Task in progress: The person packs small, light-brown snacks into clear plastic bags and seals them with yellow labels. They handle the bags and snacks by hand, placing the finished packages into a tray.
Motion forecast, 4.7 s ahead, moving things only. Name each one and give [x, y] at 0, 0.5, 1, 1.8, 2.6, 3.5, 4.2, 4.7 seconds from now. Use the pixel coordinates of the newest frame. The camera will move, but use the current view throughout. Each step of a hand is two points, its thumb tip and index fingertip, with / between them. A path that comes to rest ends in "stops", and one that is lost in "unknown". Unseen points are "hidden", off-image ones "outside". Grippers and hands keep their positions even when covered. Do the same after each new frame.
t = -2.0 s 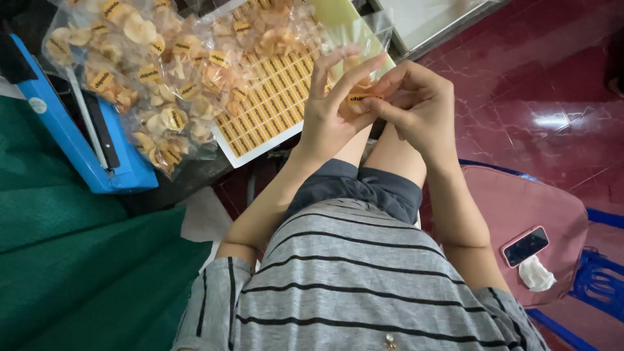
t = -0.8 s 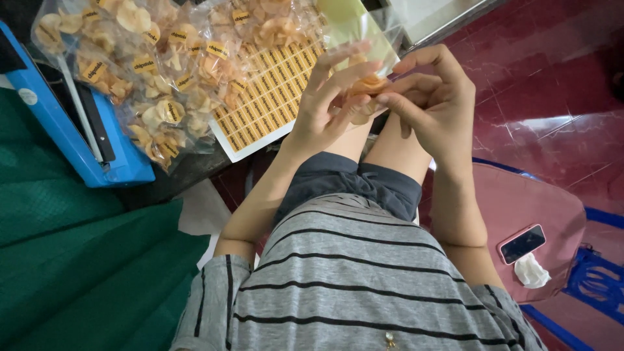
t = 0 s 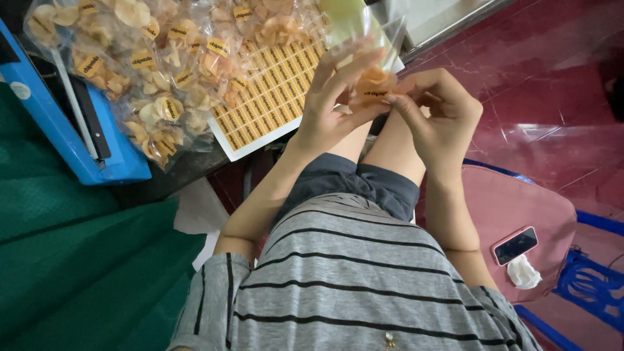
clear plastic bag of chips: [372, 78] [367, 69] [358, 66] [351, 64] [356, 65] [358, 71] [356, 68] [362, 71]
yellow label sticker: [375, 94] [368, 81] [362, 87] [376, 74] [359, 85] [362, 87] [365, 86] [370, 86]
left hand: [387, 101]/[374, 58] [384, 92]/[366, 42] [383, 89]/[357, 31] [383, 87]/[348, 21] [384, 91]/[345, 19] [353, 81]/[349, 25] [363, 81]/[349, 36] [363, 82]/[358, 36]
right hand: [386, 89]/[402, 93] [378, 88]/[380, 95] [369, 96]/[368, 107] [386, 63]/[414, 63] [368, 79]/[388, 68] [369, 87]/[383, 74] [368, 84]/[374, 79] [378, 81]/[386, 78]

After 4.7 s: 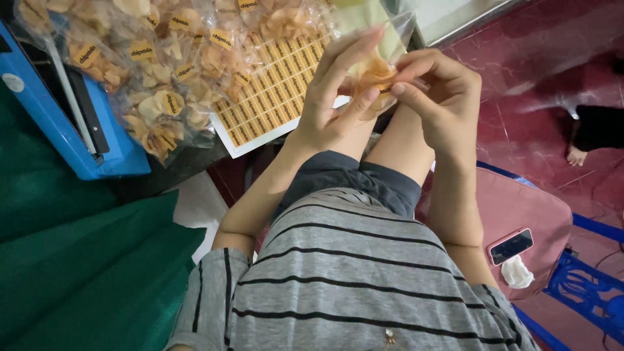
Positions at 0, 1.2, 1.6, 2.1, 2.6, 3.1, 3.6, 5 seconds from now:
clear plastic bag of chips: [375, 74] [445, 92] [451, 102] [443, 88] [427, 91] [421, 81] stops
yellow label sticker: [383, 90] [441, 114] [445, 126] [438, 107] [423, 105] [417, 102] [408, 102] [421, 100]
left hand: [376, 85]/[374, 37] [444, 109]/[474, 49] [449, 114]/[488, 59] [437, 105]/[463, 50] [426, 89]/[445, 36] [422, 101]/[441, 32] [418, 108]/[436, 29] [415, 92]/[437, 34]
right hand: [391, 85]/[400, 82] [447, 111]/[510, 40] [449, 120]/[520, 18] [437, 103]/[495, 27] [432, 103]/[485, 16] [435, 92]/[483, 18] [420, 98]/[471, 29] [416, 111]/[484, 18]

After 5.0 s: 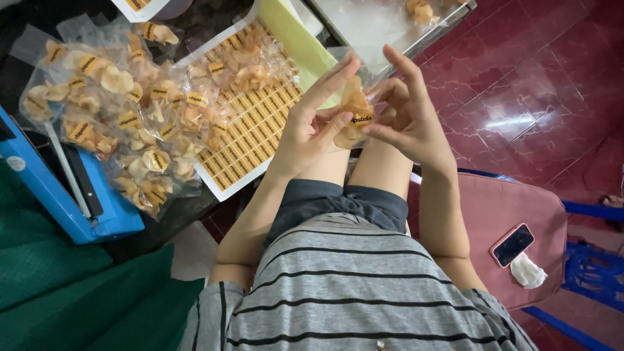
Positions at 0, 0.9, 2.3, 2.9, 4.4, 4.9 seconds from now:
clear plastic bag of chips: [355, 105] [338, 109] [342, 100] [342, 96] [359, 98] [358, 102]
yellow label sticker: [361, 119] [335, 122] [345, 112] [345, 108] [360, 113] [358, 117]
left hand: [354, 113]/[354, 66] [353, 115]/[343, 65] [339, 114]/[333, 80] [341, 108]/[339, 80] [357, 112]/[355, 83] [358, 113]/[358, 85]
right hand: [361, 129]/[390, 49] [349, 126]/[369, 58] [351, 108]/[351, 99] [346, 109]/[349, 87] [356, 120]/[356, 104] [356, 119]/[355, 109]

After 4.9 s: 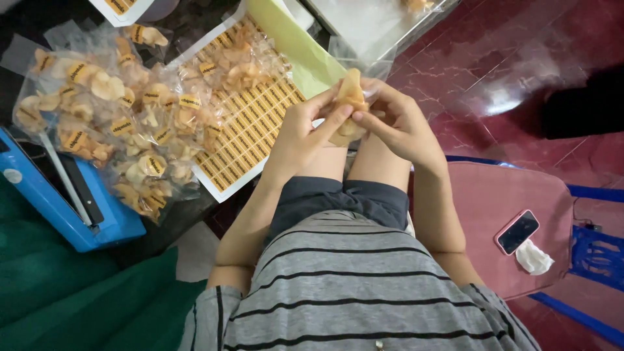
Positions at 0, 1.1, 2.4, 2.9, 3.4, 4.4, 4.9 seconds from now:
clear plastic bag of chips: [351, 98] [340, 102] [337, 105] [343, 105] [342, 109] [349, 98] [347, 100]
yellow label sticker: [352, 113] [342, 119] [339, 118] [343, 121] [344, 123] [351, 116] [350, 114]
left hand: [351, 108]/[351, 80] [332, 111]/[340, 95] [324, 111]/[337, 113] [342, 124]/[342, 98] [333, 116]/[345, 106] [349, 116]/[347, 96] [342, 113]/[346, 95]
right hand: [350, 115]/[349, 105] [342, 119]/[334, 95] [353, 113]/[336, 92] [342, 131]/[331, 95] [352, 126]/[339, 97] [349, 125]/[338, 83] [349, 110]/[345, 95]

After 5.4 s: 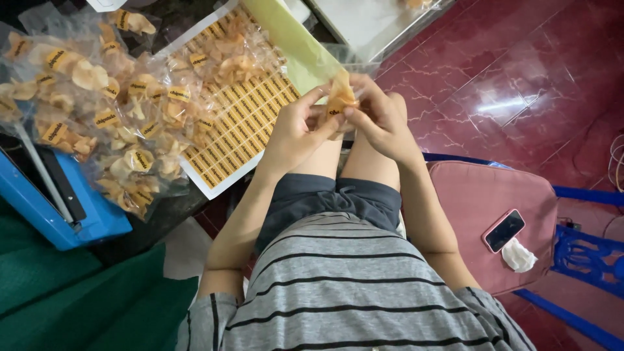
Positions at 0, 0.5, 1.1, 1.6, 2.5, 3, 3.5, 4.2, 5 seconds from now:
clear plastic bag of chips: [341, 94] [338, 95] [343, 98] [290, 93] [98, 125] [64, 122] hidden hidden hidden
yellow label sticker: [335, 111] [333, 110] [344, 112] [295, 106] [103, 129] [63, 120] hidden hidden hidden
sheet of yellow labels: [239, 100] [239, 100] [239, 100] [239, 100] [239, 100] [239, 100] [239, 100] [239, 100] [247, 91]
left hand: [349, 122]/[343, 87] [340, 117]/[335, 83] [332, 103]/[345, 89] [281, 104]/[288, 77] [83, 135]/[89, 141] [75, 144]/[39, 133] [214, 106]/[220, 73] [302, 97]/[296, 82] [296, 76]/[279, 48]
right hand: [331, 112]/[325, 85] [338, 111]/[330, 83] [349, 110]/[342, 111] [305, 105]/[286, 80] [117, 122]/[103, 101] [80, 107]/[67, 66] [221, 33]/[189, 21] [309, 89]/[300, 75] [301, 68]/[306, 56]

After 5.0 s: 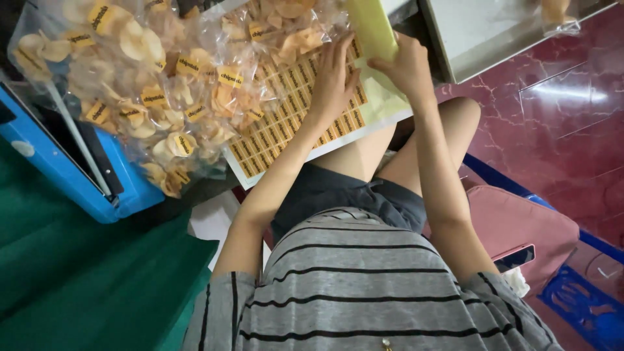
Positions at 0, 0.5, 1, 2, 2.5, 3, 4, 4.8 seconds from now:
yellow label sticker: hidden hidden [354, 60] [350, 58] [344, 62] [335, 68] [430, 84] [474, 190]
clear plastic bag of chips: [304, 41] [304, 41] [304, 41] [304, 41] [304, 41] [304, 41] [358, 65] [420, 195]
left hand: [359, 67]/[351, 33] [368, 66]/[352, 39] [362, 69]/[354, 57] [355, 66]/[352, 67] [335, 71]/[334, 68] [311, 75]/[324, 79] [373, 73]/[365, 49] [416, 215]/[423, 155]
right hand: [369, 64]/[380, 50] [373, 61]/[369, 62] [373, 62]/[366, 63] [370, 56]/[365, 59] [379, 52]/[400, 16] [329, 72]/[333, 70] [426, 83]/[417, 71] [472, 203]/[436, 168]

